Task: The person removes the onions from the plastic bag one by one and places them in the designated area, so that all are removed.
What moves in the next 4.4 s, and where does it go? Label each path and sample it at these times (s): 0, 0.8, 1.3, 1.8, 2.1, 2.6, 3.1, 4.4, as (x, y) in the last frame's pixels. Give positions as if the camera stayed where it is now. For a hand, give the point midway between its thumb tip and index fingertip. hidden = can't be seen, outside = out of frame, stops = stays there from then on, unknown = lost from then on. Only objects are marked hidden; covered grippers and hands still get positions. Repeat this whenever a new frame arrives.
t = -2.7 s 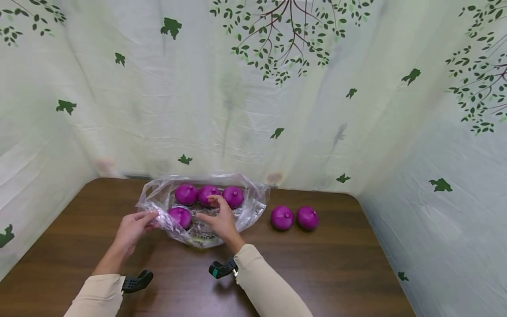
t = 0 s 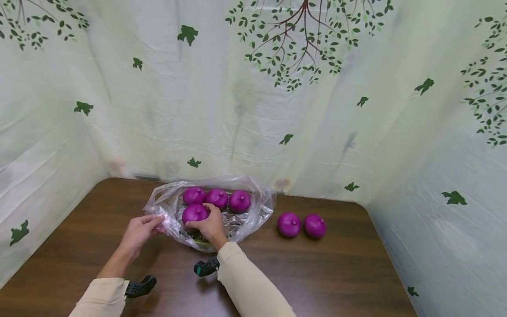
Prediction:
purple onion: (195, 215) (204, 211) (216, 215) (235, 217) (250, 216) (271, 215) (289, 213) (318, 215)
right hand: (188, 214) (197, 210) (208, 212) (229, 214) (244, 215) (265, 214) (283, 211) (312, 213)

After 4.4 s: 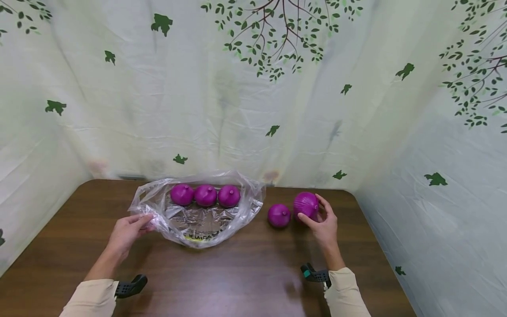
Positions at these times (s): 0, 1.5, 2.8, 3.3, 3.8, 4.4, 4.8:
purple onion: (306, 206) (331, 212) (329, 218) stops
right hand: (300, 204) (324, 210) (322, 215) (322, 215) (320, 215) (324, 214) (329, 213)

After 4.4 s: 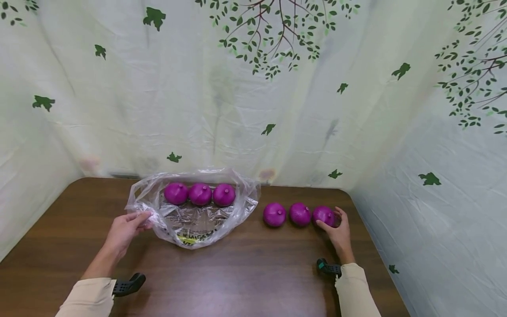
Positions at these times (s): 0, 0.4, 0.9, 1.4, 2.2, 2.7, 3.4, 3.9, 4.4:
right hand: (320, 213) (325, 212) (321, 204) (308, 201) (283, 200) (269, 201) (242, 201) (221, 198) (212, 194)

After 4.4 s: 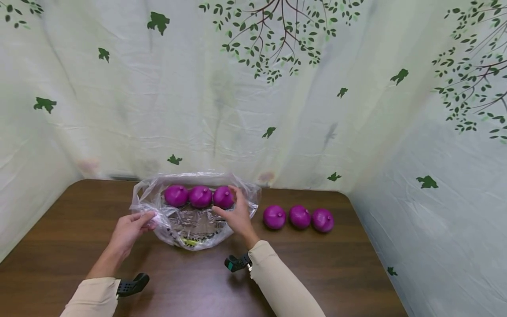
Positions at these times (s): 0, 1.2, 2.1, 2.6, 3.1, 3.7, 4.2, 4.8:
purple onion: (223, 197) (223, 198) (221, 199) (220, 201) (220, 203) (222, 209) (229, 213) (241, 221)
right hand: (214, 196) (213, 198) (213, 199) (212, 201) (212, 203) (214, 209) (220, 212) (234, 220)

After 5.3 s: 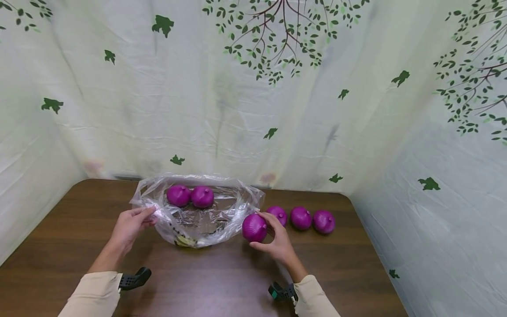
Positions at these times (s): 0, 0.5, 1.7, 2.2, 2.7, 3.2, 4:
purple onion: (254, 228) (265, 234) (272, 240) stops
right hand: (247, 228) (258, 234) (264, 240) (265, 240) (267, 240) (265, 224) (227, 200)

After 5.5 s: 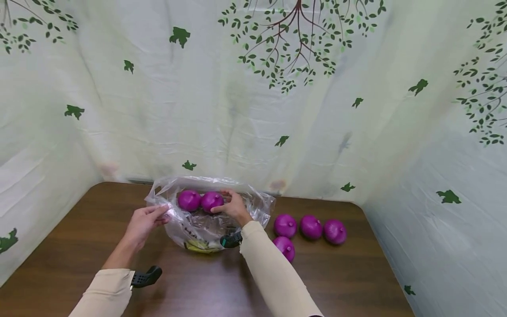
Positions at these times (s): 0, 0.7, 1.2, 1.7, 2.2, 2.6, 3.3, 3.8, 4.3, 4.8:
purple onion: (212, 203) (212, 202) (211, 203) (214, 203) (218, 207) (228, 212) (245, 219) (257, 224) (274, 227) (290, 232)
right hand: (208, 200) (205, 204) (203, 205) (207, 203) (211, 207) (221, 212) (237, 218) (251, 224) (267, 227) (283, 232)

